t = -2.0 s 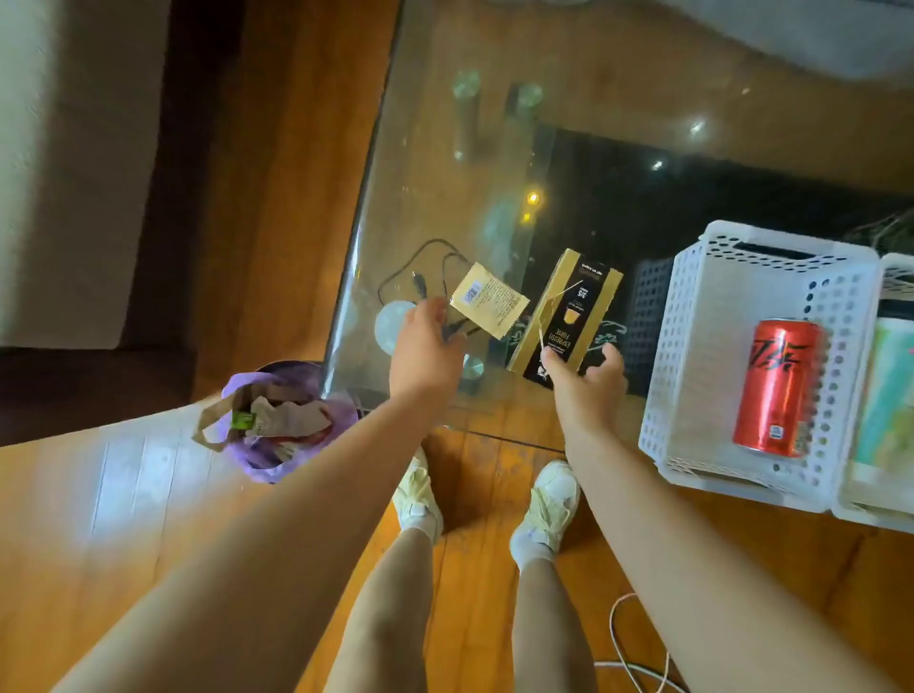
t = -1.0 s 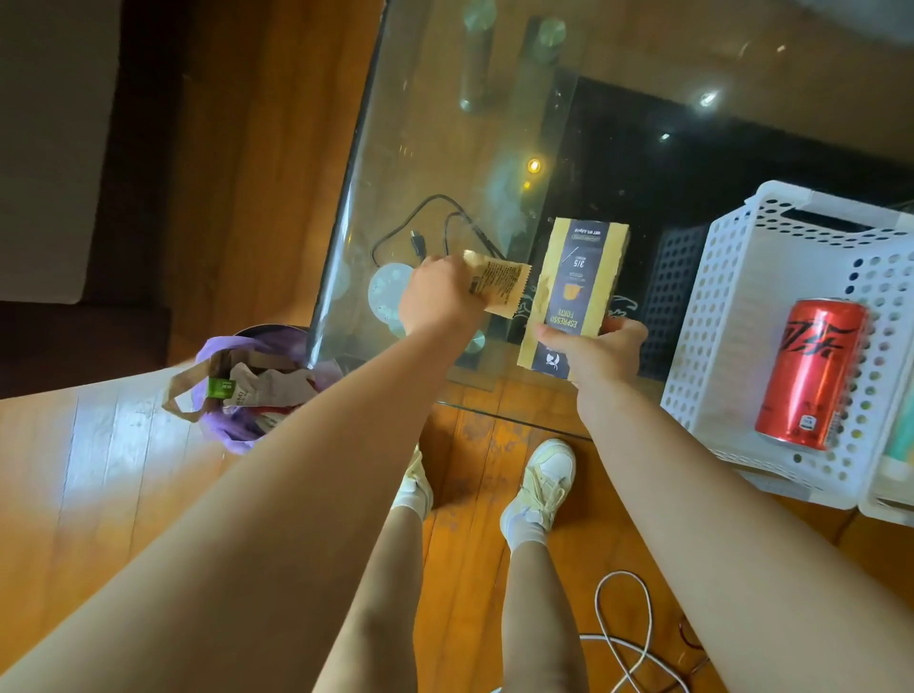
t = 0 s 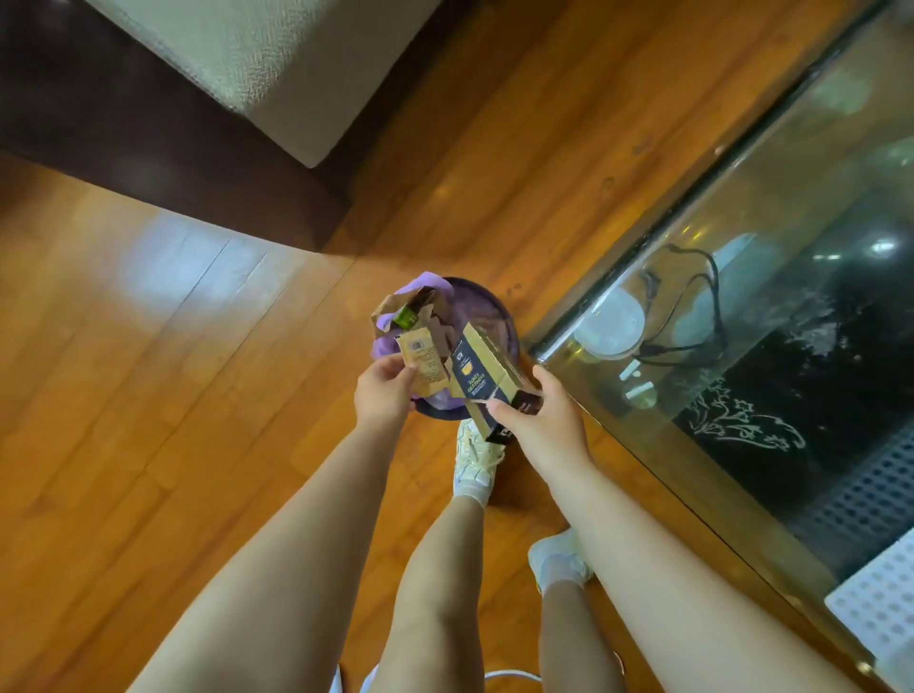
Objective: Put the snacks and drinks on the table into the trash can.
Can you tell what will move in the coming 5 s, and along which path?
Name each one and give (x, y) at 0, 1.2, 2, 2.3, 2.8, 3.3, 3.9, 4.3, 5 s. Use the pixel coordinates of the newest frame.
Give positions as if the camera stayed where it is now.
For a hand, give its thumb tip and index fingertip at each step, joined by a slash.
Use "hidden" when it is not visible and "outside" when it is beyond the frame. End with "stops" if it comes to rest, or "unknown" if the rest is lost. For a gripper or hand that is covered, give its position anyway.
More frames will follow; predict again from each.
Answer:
black and gold box: (490, 380) hidden hidden hidden hidden hidden hidden (440, 317) (440, 317)
red soda can: outside outside outside outside outside (501, 511) (395, 369) (416, 363) (409, 366)
paper cup with black lid and straw: outside outside outside outside outside (784, 587) (460, 341) (463, 363) (474, 348)
left hand: (412, 365)/(416, 358) outside outside outside outside (532, 524)/(476, 441) (412, 389)/(363, 340) (431, 388)/(391, 335) (349, 580)/(357, 544)
right hand: (488, 398)/(527, 357) outside outside outside outside (707, 582)/outside (429, 388)/(481, 303) (460, 400)/(474, 329) (589, 552)/(568, 527)

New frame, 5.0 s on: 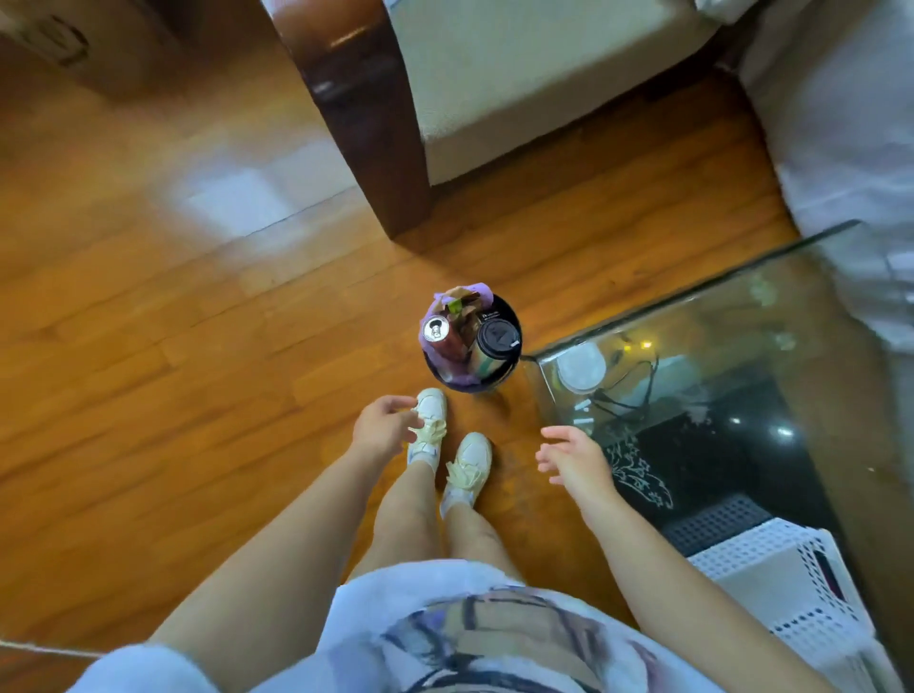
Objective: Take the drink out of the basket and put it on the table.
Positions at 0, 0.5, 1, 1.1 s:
left hand: (412, 416)/(417, 403) (218, 579)/(228, 561) (24, 674)/(65, 656) outside/(14, 639)
right hand: (546, 448)/(539, 433) (469, 472)/(460, 471) (150, 418)/(136, 420) (112, 407)/(101, 409)

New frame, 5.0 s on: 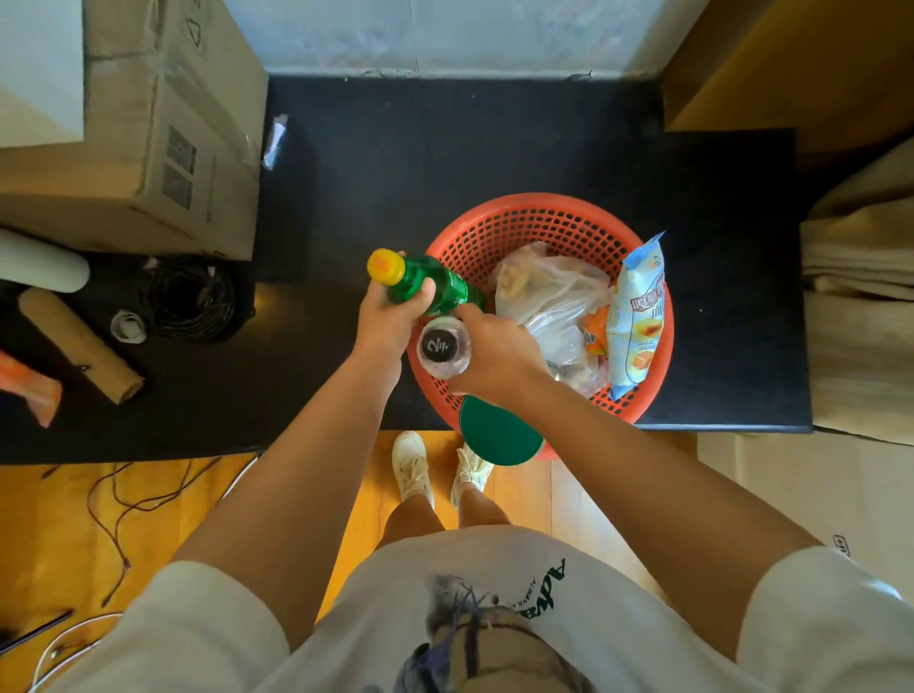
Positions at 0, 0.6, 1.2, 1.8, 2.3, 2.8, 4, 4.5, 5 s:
green Sprite bottle with yellow cap: (428, 283) (289, 247) (375, 584) outside outside outside outside outside outside
white and pink bottle with black cap: (447, 347) (625, 304) outside outside outside outside outside outside outside
left hand: (431, 286)/(410, 259) (184, 146)/(263, 136) (429, 476)/(468, 530) outside outside outside unknown
right hand: (440, 376)/(453, 323) (709, 301)/(662, 255) outside/(534, 670) outside outside outside outside outside outside

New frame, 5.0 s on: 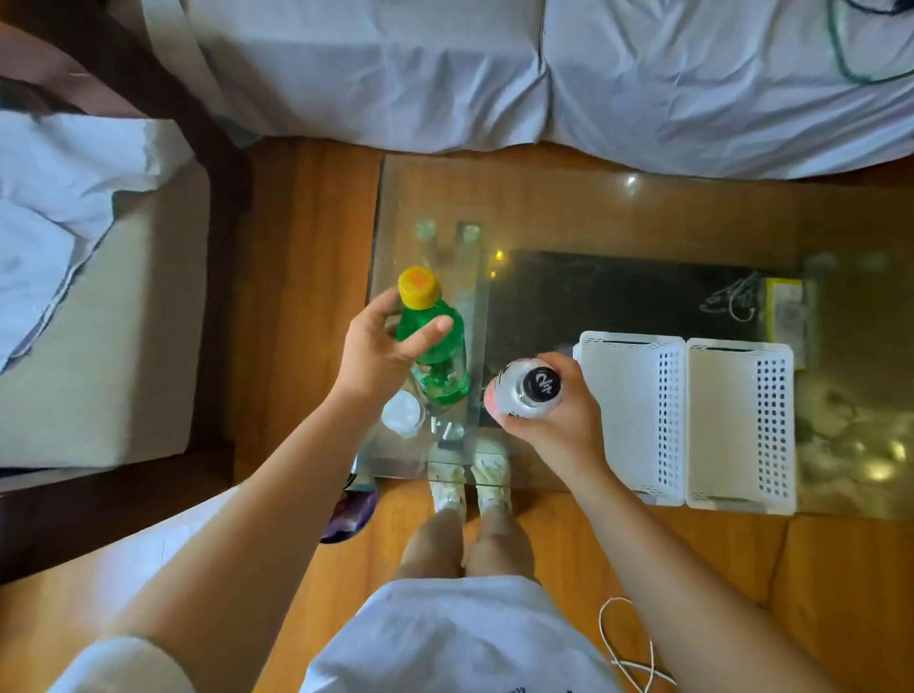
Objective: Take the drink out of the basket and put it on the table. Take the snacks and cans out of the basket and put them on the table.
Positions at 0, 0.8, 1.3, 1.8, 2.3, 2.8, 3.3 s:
green Sprite bottle with yellow cap: (433, 343) (444, 326) (442, 330) (442, 330) (442, 330) hidden hidden
white and pink bottle with black cap: (521, 390) (557, 380) (557, 383) (557, 383) hidden hidden hidden
left hand: (452, 317)/(440, 297) (459, 331)/(443, 305) (446, 389)/(408, 372) (351, 598)/(358, 587) outside outside outside
right hand: (492, 414)/(526, 362) (542, 404)/(565, 358) (570, 434)/(597, 404) (541, 510)/(536, 493) outside outside outside

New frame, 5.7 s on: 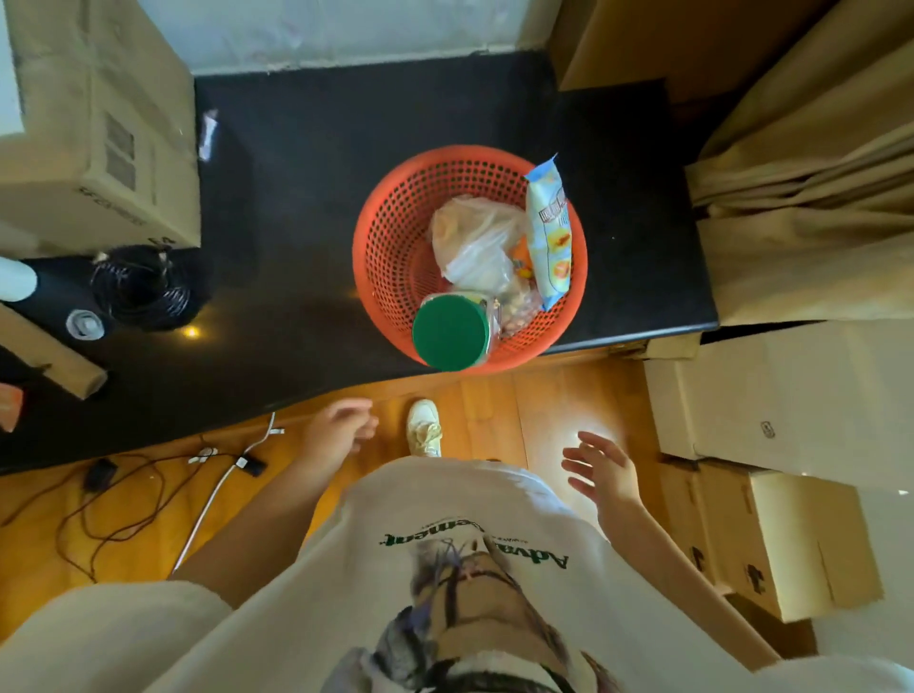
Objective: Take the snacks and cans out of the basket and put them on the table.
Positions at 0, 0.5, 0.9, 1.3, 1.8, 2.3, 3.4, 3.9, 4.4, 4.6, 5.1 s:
clear jar with green lid: (457, 329) (457, 329) (470, 312) (490, 275) (500, 255) (539, 440) outside outside outside outside outside
light blue snack bag: (548, 234) (548, 234) (550, 232) (585, 226) (647, 358) (585, 667) outside outside outside outside outside
left hand: (363, 413)/(372, 407) (456, 377)/(422, 294) (479, 361)/(455, 264) (503, 316)/(466, 251) (497, 270)/(483, 211) (531, 442)/(566, 400) outside outside outside unknown
right hand: (585, 452)/(576, 437) (544, 284)/(567, 264) (535, 251)/(566, 223) (560, 238)/(582, 231) (613, 362)/(627, 344) (613, 692)/(598, 633) outside outside outside outside outside

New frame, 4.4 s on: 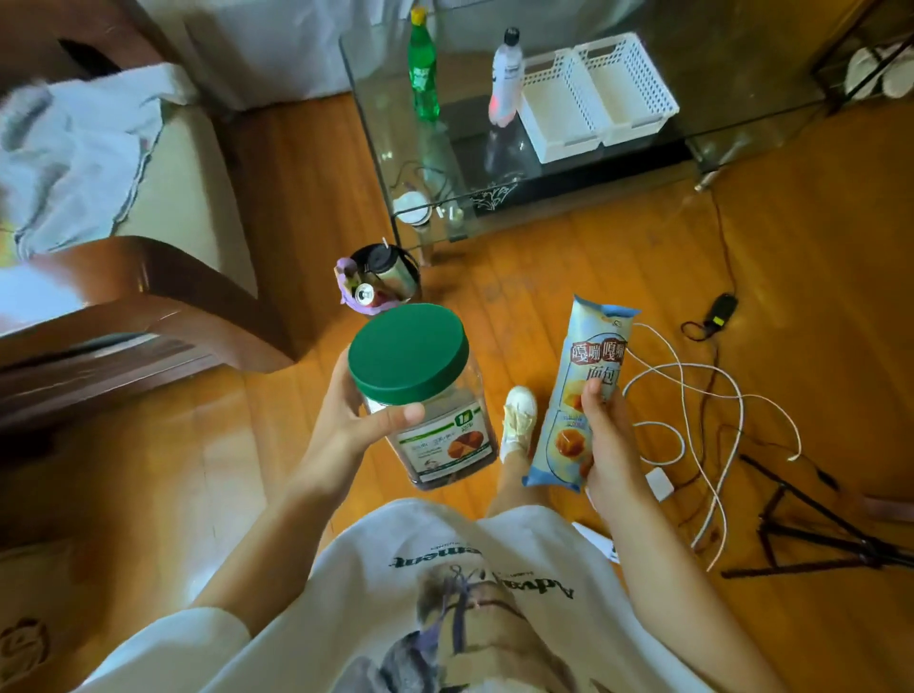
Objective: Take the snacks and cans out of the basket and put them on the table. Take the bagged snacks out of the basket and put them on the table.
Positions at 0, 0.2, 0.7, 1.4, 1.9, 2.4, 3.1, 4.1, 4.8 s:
clear jar with green lid: (424, 394) (491, 261) (505, 104) (427, 20) (419, 83) (412, 104) (409, 88) hidden hidden
light blue snack bag: (581, 394) (626, 274) (609, 113) (497, 73) (476, 117) (460, 121) (454, 69) hidden hidden
left hand: (421, 413)/(398, 341) (503, 265)/(457, 228) (508, 111)/(470, 103) (448, 45)/(407, 31) (437, 110)/(402, 100) (433, 138)/(396, 120) (415, 127)/(410, 136) (532, 486)/(531, 472) outside
right hand: (588, 382)/(574, 369) (624, 260)/(611, 263) (605, 103)/(592, 119) (476, 87)/(493, 94) (464, 132)/(478, 133) (453, 132)/(466, 133) (491, 95)/(487, 105) (381, 341)/(385, 345) (270, 534)/(274, 529)

